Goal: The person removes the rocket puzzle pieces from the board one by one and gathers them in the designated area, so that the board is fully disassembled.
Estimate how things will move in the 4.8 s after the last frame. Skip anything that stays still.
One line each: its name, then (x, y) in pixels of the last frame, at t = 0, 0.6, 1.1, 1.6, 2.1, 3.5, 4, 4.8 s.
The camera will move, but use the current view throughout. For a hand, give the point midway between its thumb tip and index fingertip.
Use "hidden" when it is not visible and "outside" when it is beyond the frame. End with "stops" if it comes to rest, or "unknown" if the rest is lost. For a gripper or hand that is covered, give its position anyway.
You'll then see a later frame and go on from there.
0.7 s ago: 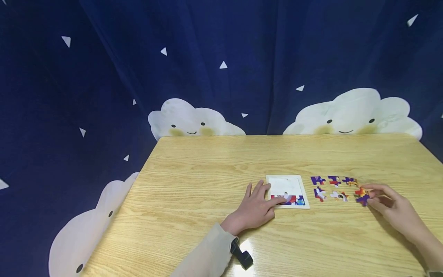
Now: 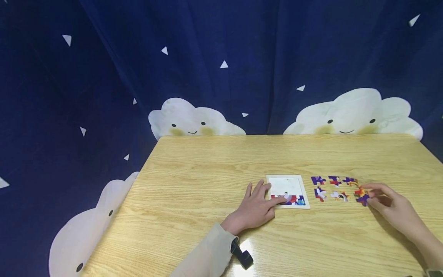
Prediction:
right hand: (366, 193) (365, 192) (362, 192) (362, 191) (335, 190) (282, 198) stops

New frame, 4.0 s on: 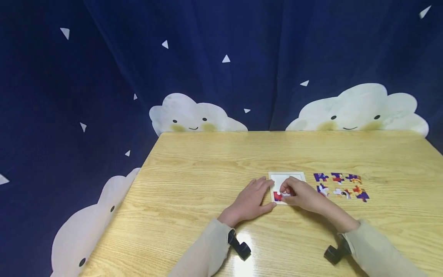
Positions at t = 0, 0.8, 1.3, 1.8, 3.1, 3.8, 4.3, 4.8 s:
red corner puzzle piece: (278, 196) (279, 196) (279, 196) (280, 197) (301, 207) (320, 210) (327, 211) (329, 210)
right hand: (284, 195) (285, 195) (286, 195) (286, 197) (308, 204) (327, 207) (334, 208) (334, 206)

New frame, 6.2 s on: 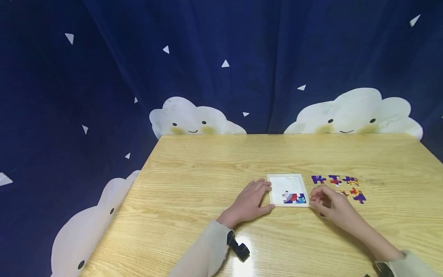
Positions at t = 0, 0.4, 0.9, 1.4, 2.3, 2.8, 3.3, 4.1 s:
white and purple puzzle piece: (287, 198) (287, 198) (287, 198) (287, 198) (288, 197) (289, 196) (293, 196) (314, 202)
right hand: (311, 201) (297, 196) (290, 195) (288, 195) (291, 196) (292, 193) (297, 193) (318, 199)

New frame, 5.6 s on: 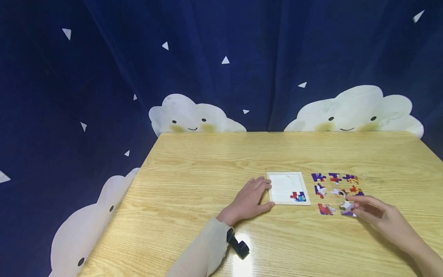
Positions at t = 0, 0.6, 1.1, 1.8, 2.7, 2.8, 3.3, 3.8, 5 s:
red and blue puzzle piece: (298, 196) (298, 196) (298, 196) (298, 196) (298, 196) (298, 196) (297, 196) (298, 196) (308, 199)
right hand: (352, 204) (352, 205) (351, 206) (342, 202) (303, 195) (301, 195) (297, 195) (299, 196) (310, 194)

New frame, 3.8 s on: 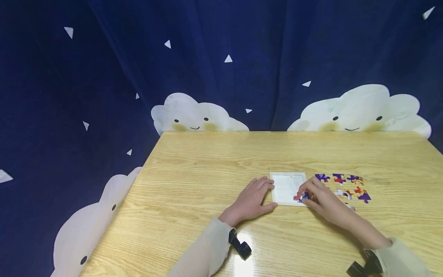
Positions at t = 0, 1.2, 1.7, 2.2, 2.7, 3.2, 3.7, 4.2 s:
red and blue puzzle piece: (301, 197) (311, 200) (327, 203) (342, 207) (358, 210) (371, 213) stops
right hand: (302, 197) (314, 195) (328, 199) (345, 202) (361, 205) (373, 207) stops

